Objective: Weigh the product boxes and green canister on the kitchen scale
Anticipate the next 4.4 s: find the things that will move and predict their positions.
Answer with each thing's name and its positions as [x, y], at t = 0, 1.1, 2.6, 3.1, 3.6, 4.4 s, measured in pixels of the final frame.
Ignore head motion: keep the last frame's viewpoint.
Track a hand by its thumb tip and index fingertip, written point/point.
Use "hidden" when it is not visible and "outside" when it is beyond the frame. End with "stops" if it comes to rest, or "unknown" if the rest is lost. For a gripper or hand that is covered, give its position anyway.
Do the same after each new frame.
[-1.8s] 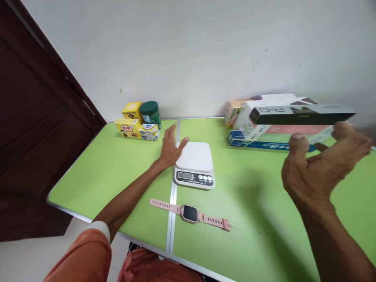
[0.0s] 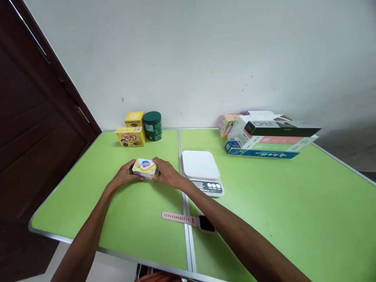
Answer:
white and yellow soap pack: [145, 168] [200, 162] [265, 170] [292, 166] [303, 167] [303, 167]
left hand: [145, 179]/[143, 165] [185, 169]/[178, 157] [255, 182]/[247, 166] [282, 176]/[271, 161] [261, 175]/[244, 150] [125, 140]/[116, 141]
right hand: [152, 180]/[150, 165] [219, 178]/[219, 154] [273, 183]/[271, 168] [304, 175]/[301, 163] [298, 188]/[303, 184] [136, 154]/[144, 142]

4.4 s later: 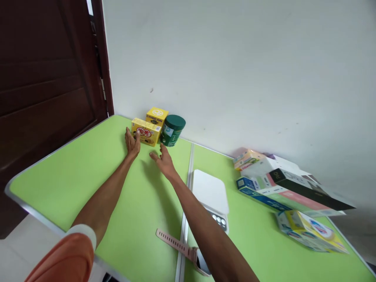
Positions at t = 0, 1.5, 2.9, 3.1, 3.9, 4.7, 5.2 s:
yellow snack box with red lettering: [146, 132] [218, 185] [273, 205] [266, 204] [279, 210] stops
left hand: [138, 131]/[127, 128] [190, 186]/[177, 165] [288, 241]/[264, 198] [283, 243]/[262, 202] [270, 216]/[254, 184] [173, 144]/[162, 133] [176, 144]/[160, 132]
right hand: [147, 151]/[157, 141] [248, 222]/[247, 212] [292, 233]/[300, 222] [277, 227]/[293, 221] [296, 232]/[308, 230] [196, 125]/[186, 129] [190, 120]/[174, 128]

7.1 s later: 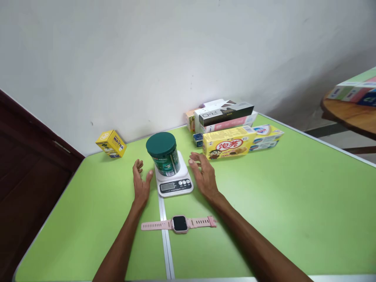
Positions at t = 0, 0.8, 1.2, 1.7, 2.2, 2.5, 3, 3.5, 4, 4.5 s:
green canister: [164, 154] [209, 157] [288, 159] [289, 155] [291, 150] stops
yellow WATER box: [112, 144] [112, 144] [112, 144] [112, 144] [112, 144] [112, 144] [112, 160] [123, 164] [168, 153] [164, 155]
left hand: [151, 167]/[140, 158] [230, 179]/[201, 150] [283, 195]/[251, 154] [288, 189]/[250, 148] [127, 158]/[107, 158] [124, 151]/[105, 151] [123, 168]/[110, 168] [136, 183]/[122, 171] [170, 173]/[159, 154] [140, 172]/[137, 167]
right hand: [189, 159]/[188, 154] [200, 174]/[221, 151] [266, 166]/[303, 157] unknown

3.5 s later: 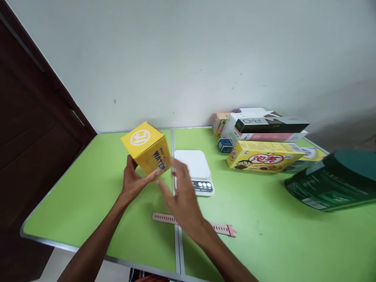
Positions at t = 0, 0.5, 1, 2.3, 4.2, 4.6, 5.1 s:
green canister: [335, 182] [335, 182] [335, 182] [335, 182] [221, 157] [193, 146] [192, 149]
yellow WATER box: [147, 150] [197, 150] [188, 151] [267, 170] [286, 166] stops
left hand: [159, 172]/[143, 157] [196, 171]/[186, 148] [161, 162]/[155, 156] [278, 191]/[252, 151] [226, 189]/[201, 153] [201, 167]/[183, 145] [164, 155]/[162, 151]
right hand: [160, 179]/[168, 156] [206, 160]/[205, 150] [229, 186]/[230, 177] [286, 198]/[316, 179] [244, 156]/[224, 151] [215, 142]/[195, 144] [231, 161]/[217, 160]

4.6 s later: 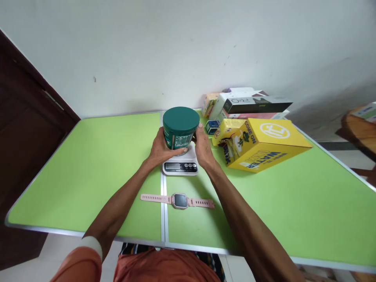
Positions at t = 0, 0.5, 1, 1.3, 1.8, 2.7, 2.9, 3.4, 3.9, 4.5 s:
green canister: [180, 128] [179, 132] [179, 132] [179, 132] [152, 117] [111, 109] stops
yellow WATER box: [264, 145] [264, 145] [264, 145] [264, 145] [264, 145] [264, 145] [264, 145] [264, 145] [268, 147] [184, 131]
left hand: [187, 149]/[170, 128] [151, 139]/[150, 135] [144, 140]/[146, 141] [169, 151]/[150, 132] [164, 134]/[148, 121] [122, 119]/[109, 114] [125, 119]/[109, 114] [242, 160]/[227, 129] [261, 165]/[249, 129] [186, 147]/[174, 125]
right hand: [201, 122]/[182, 126] [215, 141]/[203, 141] [218, 142]/[206, 143] [215, 141]/[204, 137] [162, 122]/[162, 114] [142, 141]/[141, 132] [162, 150]/[158, 142] unknown

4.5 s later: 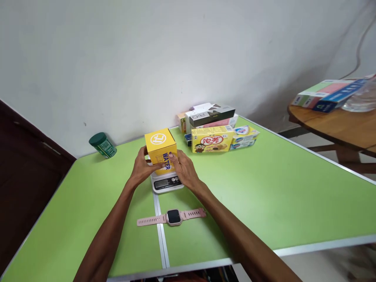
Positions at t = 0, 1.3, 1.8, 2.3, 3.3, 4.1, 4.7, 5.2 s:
yellow snack box with red lettering: [212, 139] [212, 139] [212, 139] [212, 139] [212, 139] [213, 136] [161, 155] [162, 156]
yellow WATER box: [162, 151] [163, 152] [153, 147] [124, 147] [119, 139] stops
left hand: [166, 164]/[154, 147] [143, 166]/[135, 160] [154, 158]/[142, 139] [126, 152]/[118, 144] [125, 148]/[114, 143] [203, 148]/[196, 131] [153, 172]/[145, 154] [141, 176]/[134, 166]
right hand: [170, 153]/[166, 152] [194, 153]/[186, 155] [156, 148]/[154, 144] [124, 152]/[126, 143] [219, 143]/[222, 133] [235, 136]/[229, 129] [182, 160]/[177, 149] [193, 156]/[188, 156]

